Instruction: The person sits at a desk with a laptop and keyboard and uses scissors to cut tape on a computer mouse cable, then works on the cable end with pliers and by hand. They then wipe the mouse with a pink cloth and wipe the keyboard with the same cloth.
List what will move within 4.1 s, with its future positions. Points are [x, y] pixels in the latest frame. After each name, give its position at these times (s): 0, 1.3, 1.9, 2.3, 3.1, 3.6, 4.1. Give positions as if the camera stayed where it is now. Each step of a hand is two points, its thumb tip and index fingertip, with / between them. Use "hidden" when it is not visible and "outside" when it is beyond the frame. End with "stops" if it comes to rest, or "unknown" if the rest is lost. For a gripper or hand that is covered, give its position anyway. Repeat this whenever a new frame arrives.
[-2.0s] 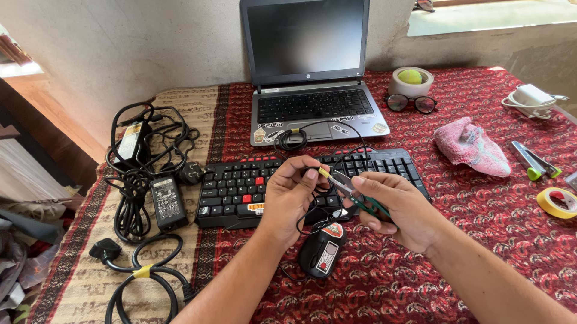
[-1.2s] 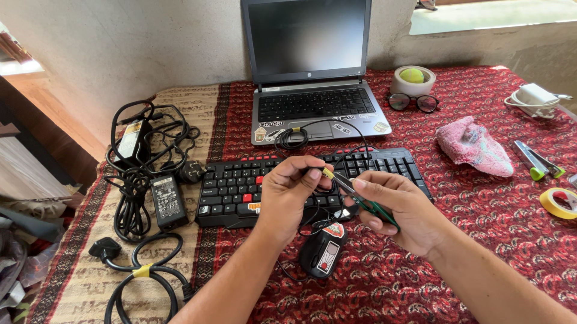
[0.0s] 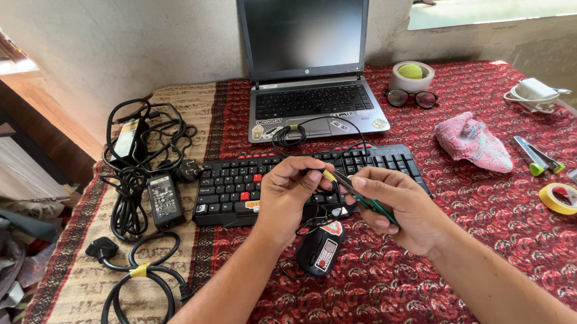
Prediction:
green-handled snip scissors: [363, 197] [374, 202] [373, 204] [370, 204] [368, 204] [375, 208] [376, 211]
left hand: [318, 173]/[321, 167] [321, 179]/[321, 160] [325, 178]/[326, 166] [322, 176]/[325, 166] [319, 179]/[320, 167] [325, 181]/[324, 169] [326, 183]/[325, 173]
right hand: [362, 178]/[358, 192] [377, 183]/[367, 199] [373, 184]/[367, 199] [371, 182]/[364, 198] [368, 184]/[360, 199] [377, 185]/[369, 201] [374, 191]/[365, 203]

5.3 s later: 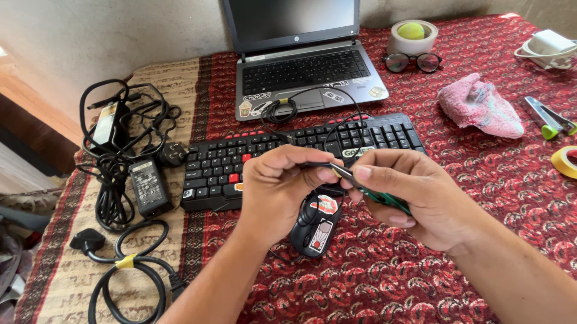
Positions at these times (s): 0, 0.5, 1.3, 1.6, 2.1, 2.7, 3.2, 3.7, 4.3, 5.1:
green-handled snip scissors: [371, 191] [374, 188] [377, 193] [358, 171] [372, 170] [373, 170] [381, 171] [369, 173] [361, 175] [372, 194]
coiled black mouse cable with yellow tape: [325, 172] [313, 167] [318, 171] [318, 164] [317, 161] [325, 166] [327, 166] [309, 157] [314, 162] [317, 170]
left hand: [327, 170]/[329, 158] [312, 161]/[312, 147] [315, 163]/[317, 153] [314, 157]/[318, 141] [311, 154]/[316, 137] [321, 161]/[322, 144] [321, 160]/[324, 143] [303, 153]/[303, 137] [307, 159]/[307, 150] [313, 164]/[315, 158]
right hand: [365, 167]/[362, 184] [372, 164]/[366, 183] [370, 170]/[360, 187] [370, 169]/[358, 176] [354, 176]/[363, 156] [355, 173]/[361, 156] [363, 169]/[367, 160] [357, 180]/[355, 170] [360, 181]/[355, 176] [367, 180]/[357, 185]

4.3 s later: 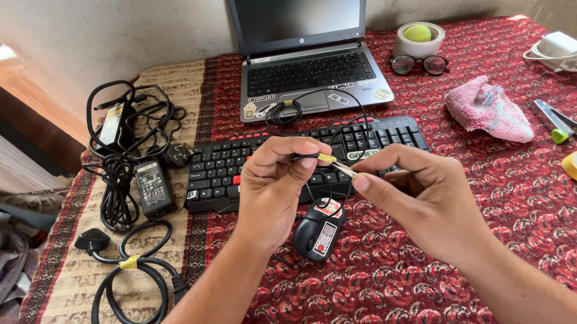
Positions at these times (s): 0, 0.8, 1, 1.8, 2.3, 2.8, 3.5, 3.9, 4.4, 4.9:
green-handled snip scissors: [365, 177] [375, 197] [378, 198] [379, 201] [372, 199] [375, 195] [375, 193] [380, 194] [382, 193] [378, 195]
coiled black mouse cable with yellow tape: [317, 164] [321, 172] [322, 175] [322, 177] [322, 174] [324, 173] [325, 169] [327, 170] stops
left hand: [311, 161]/[311, 151] [316, 166]/[318, 159] [319, 166]/[321, 159] [318, 167]/[322, 160] [318, 167]/[322, 158] [319, 166]/[325, 154] [327, 163]/[335, 147] [320, 159]/[330, 149] stops
right hand: [364, 183]/[359, 178] [371, 182]/[361, 187] [373, 176]/[363, 191] [375, 180]/[364, 193] [372, 178]/[357, 191] [372, 172]/[362, 186] [377, 169]/[370, 186] [381, 170]/[375, 184] [382, 163]/[375, 186] [377, 169]/[377, 186]

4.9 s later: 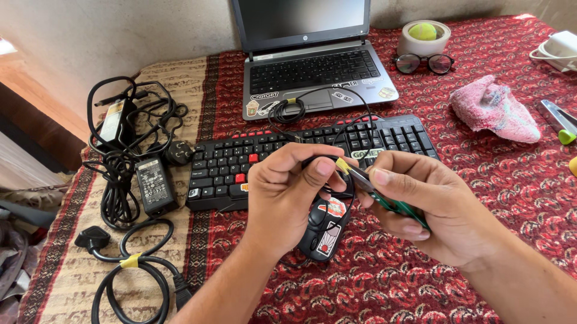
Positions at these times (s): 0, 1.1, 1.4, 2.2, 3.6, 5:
green-handled snip scissors: [385, 197] [400, 196] [390, 198] [395, 196] [391, 198] [392, 141]
left hand: [330, 162]/[338, 155] [338, 171]/[343, 163] [333, 168]/[341, 159] [336, 169]/[344, 160] [339, 170]/[346, 161] [333, 161]/[340, 148]
right hand: [385, 171]/[384, 188] [399, 173]/[404, 188] [386, 174]/[398, 190] [390, 172]/[407, 187] [383, 171]/[407, 189] [390, 149]/[384, 128]

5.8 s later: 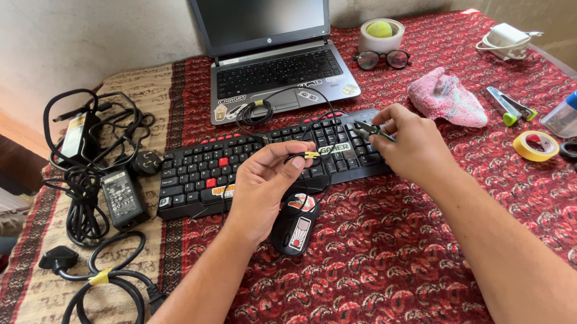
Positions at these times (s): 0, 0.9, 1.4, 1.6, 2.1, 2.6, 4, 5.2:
green-handled snip scissors: [377, 132] [364, 140] hidden hidden hidden hidden hidden [406, 164]
coiled black mouse cable with yellow tape: [307, 167] [309, 170] [308, 168] [312, 161] [318, 162] [313, 153] [320, 147] [315, 150]
left hand: [300, 160]/[305, 149] [304, 167]/[305, 156] [302, 163]/[303, 146] [301, 161]/[297, 144] [314, 171]/[310, 160] [296, 156]/[291, 152] [313, 167]/[309, 155] [304, 159]/[307, 165]
right hand: [372, 139]/[379, 119] [363, 129]/[362, 123] [323, 166]/[318, 160] [325, 158]/[323, 151] [331, 159]/[322, 149] [332, 156]/[331, 152] [326, 159]/[324, 160] [322, 162]/[324, 167]

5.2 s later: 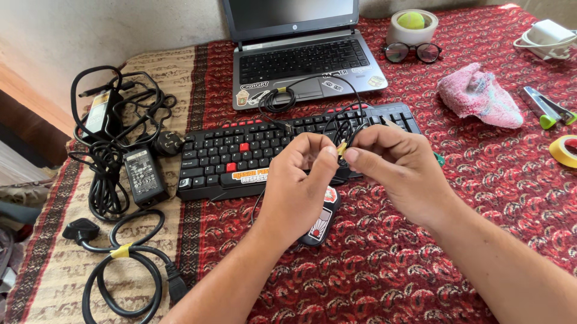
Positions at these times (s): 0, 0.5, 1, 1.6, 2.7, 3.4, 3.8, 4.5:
left hand: [332, 150]/[335, 155] [340, 154]/[337, 146] [333, 151]/[336, 152] [342, 158]/[338, 155] [334, 145]/[333, 145] [334, 145]/[330, 145] [292, 125]/[290, 123] [337, 150]/[338, 133]
right hand: [351, 154]/[352, 158] [353, 152]/[352, 154] [350, 155]/[347, 154] [357, 147]/[352, 148] [365, 141]/[356, 152] [356, 144]/[351, 152] [370, 132]/[363, 141] [355, 144]/[345, 138]

